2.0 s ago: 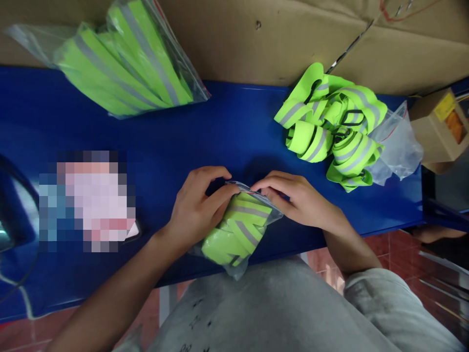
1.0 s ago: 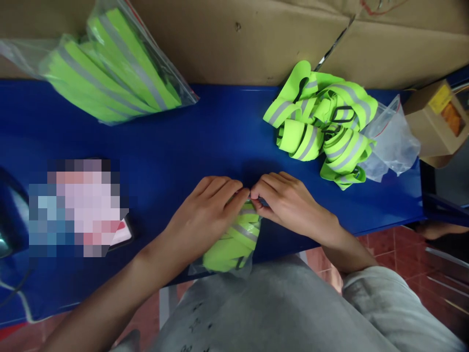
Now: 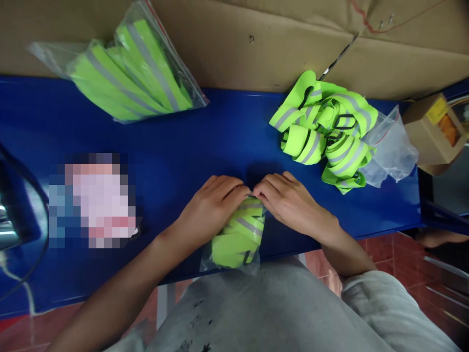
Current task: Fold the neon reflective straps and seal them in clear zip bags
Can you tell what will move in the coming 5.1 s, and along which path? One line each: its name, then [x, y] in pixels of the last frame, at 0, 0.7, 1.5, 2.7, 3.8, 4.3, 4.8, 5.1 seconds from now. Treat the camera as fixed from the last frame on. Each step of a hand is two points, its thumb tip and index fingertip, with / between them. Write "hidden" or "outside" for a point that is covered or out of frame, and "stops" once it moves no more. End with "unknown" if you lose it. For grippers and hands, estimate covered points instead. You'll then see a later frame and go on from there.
small zip bag with folded neon strap: [237, 233] [237, 233] [225, 202] [223, 170] stops
neon reflective strap harness with black buckle: [346, 161] [346, 161] [346, 161] [370, 164] [234, 229] [256, 227] [237, 246] [219, 251]
left hand: [245, 198]/[249, 195] [245, 196]/[234, 198] [205, 162]/[184, 172] [264, 222]/[272, 198] [175, 243]/[162, 229] [288, 234]/[271, 182] [237, 261]/[253, 234] [226, 253]/[233, 230]
right hand: [261, 195]/[260, 198] [266, 193]/[262, 195] [387, 153]/[390, 148] [377, 162]/[377, 149] [280, 192]/[276, 165] [310, 186]/[296, 164] [280, 226]/[273, 201] [322, 208]/[312, 187]

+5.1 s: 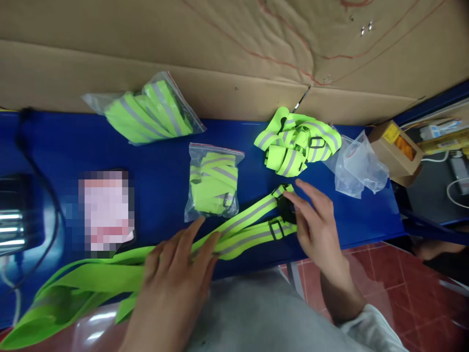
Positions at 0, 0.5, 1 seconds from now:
neon reflective strap harness with black buckle: [205, 250] [189, 264] [240, 260]
left hand: [212, 255]/[219, 233] [270, 245]/[270, 218] [278, 304]/[294, 264]
right hand: [297, 211]/[284, 192] [305, 202]/[313, 183] [296, 220]/[295, 202]

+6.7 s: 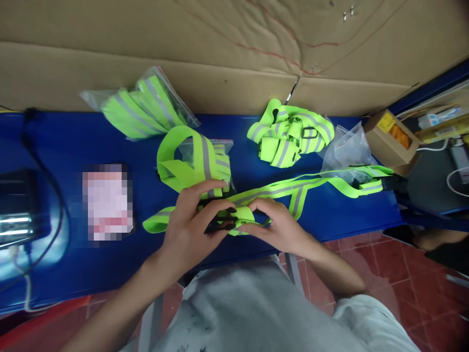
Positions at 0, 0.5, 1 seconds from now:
neon reflective strap harness with black buckle: [240, 207] [237, 204] [243, 188]
left hand: [226, 214]/[233, 206] [208, 203]/[212, 197] [221, 241]/[231, 235]
right hand: [240, 229]/[250, 220] [246, 232]/[249, 213] [260, 197]/[258, 192]

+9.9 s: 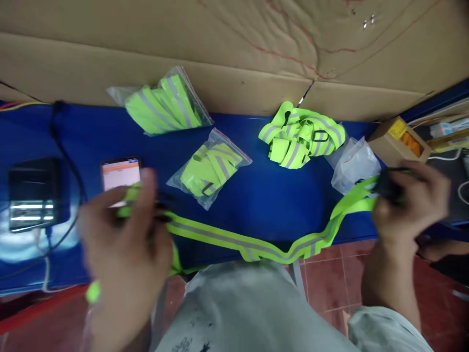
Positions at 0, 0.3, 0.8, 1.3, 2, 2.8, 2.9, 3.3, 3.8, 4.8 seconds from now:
neon reflective strap harness with black buckle: [253, 248] [260, 246] [255, 243] [255, 246] [254, 194] [241, 168] [246, 173] [244, 172] [249, 184] [243, 185]
left hand: [164, 216]/[154, 172] [237, 202]/[248, 166] [236, 199]/[239, 164] [243, 197]/[241, 160] unknown
right hand: [384, 183]/[385, 172] [284, 199]/[280, 190] [274, 193]/[276, 183] [271, 187]/[266, 174] [291, 82]/outside [308, 46]/[278, 86] [299, 46]/[264, 90] [264, 64]/[231, 61] [268, 108]/[282, 94] [278, 106]/[250, 85]

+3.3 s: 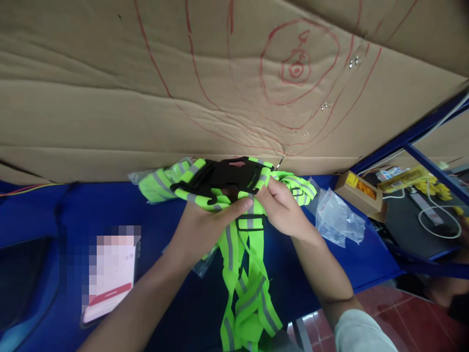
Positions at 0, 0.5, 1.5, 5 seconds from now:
left hand: [252, 198]/[246, 186] [260, 218]/[256, 204] [262, 207]/[261, 201] [241, 198]/[226, 178]
right hand: [251, 187]/[232, 176] [255, 199]/[263, 185] [261, 195]/[243, 188] [240, 183]/[235, 168]

